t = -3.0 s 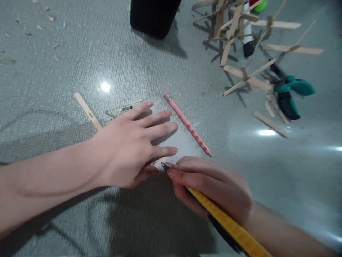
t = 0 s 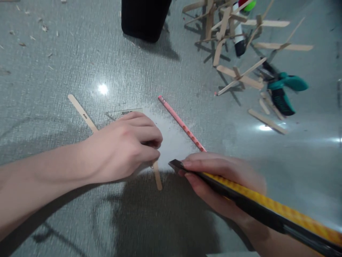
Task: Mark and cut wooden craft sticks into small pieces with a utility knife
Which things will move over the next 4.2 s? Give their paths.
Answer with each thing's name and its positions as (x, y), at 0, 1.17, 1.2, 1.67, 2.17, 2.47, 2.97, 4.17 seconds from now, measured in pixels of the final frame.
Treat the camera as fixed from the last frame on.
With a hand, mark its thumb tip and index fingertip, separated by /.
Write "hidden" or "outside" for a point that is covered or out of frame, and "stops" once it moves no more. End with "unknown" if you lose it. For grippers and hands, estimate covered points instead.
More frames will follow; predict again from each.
yellow and black utility knife: (248, 201) (217, 216) (217, 216) (217, 218) (229, 219) (253, 210) (273, 199) (247, 217)
wooden craft stick: (156, 168) (159, 162) (160, 162) (160, 163) (161, 164) (163, 165) (165, 174) (157, 170)
left hand: (156, 151)/(153, 161) (158, 152)/(153, 161) (158, 153)/(154, 161) (159, 154)/(156, 162) (159, 154)/(156, 162) (161, 152)/(156, 160) (160, 157)/(156, 163) (145, 184)/(175, 153)
right hand: (187, 172)/(185, 172) (173, 179)/(167, 178) (173, 179)/(167, 178) (172, 176)/(179, 200) (174, 175)/(182, 195) (187, 176)/(184, 178) (201, 168)/(202, 168) (183, 183)/(174, 190)

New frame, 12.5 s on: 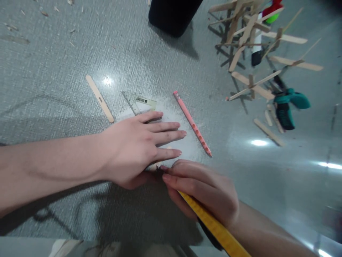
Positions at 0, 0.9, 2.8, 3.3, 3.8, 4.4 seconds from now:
yellow and black utility knife: (209, 221) hidden hidden (232, 220) (226, 218) (219, 223)

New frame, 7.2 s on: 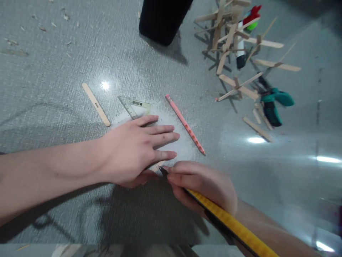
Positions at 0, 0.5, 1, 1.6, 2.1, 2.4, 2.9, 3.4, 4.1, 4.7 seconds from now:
yellow and black utility knife: (222, 217) (213, 221) (224, 217) (218, 217) (241, 212) (257, 209) (260, 206) (259, 206) (267, 206) (248, 205)
left hand: (153, 174)/(174, 157) (152, 174)/(174, 156) (151, 174)/(174, 157) (152, 174)/(174, 157) (154, 177)/(173, 156) (170, 180)/(164, 149) (161, 168)/(164, 158) (166, 171)/(162, 150) (167, 168)/(165, 153) (160, 170)/(171, 158)
right hand: (167, 173)/(181, 200) (166, 178)/(177, 205) (172, 179)/(168, 189) (170, 178)/(164, 184) unknown

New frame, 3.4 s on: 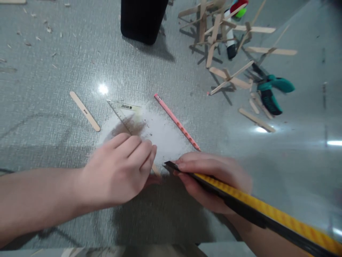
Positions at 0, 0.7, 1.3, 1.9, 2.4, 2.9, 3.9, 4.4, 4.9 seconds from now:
yellow and black utility knife: (246, 202) (254, 202) (236, 202) (229, 198) (224, 201) (221, 199) (215, 204) (213, 206) (217, 202)
left hand: (158, 172)/(154, 151) (160, 169)/(157, 154) (154, 171)/(164, 158) (154, 175)/(167, 151) (150, 176)/(166, 151) (152, 171)/(166, 151) stops
right hand: (182, 172)/(177, 172) (187, 173)/(185, 173) (173, 173)/(168, 176) (169, 170)/(165, 173) stops

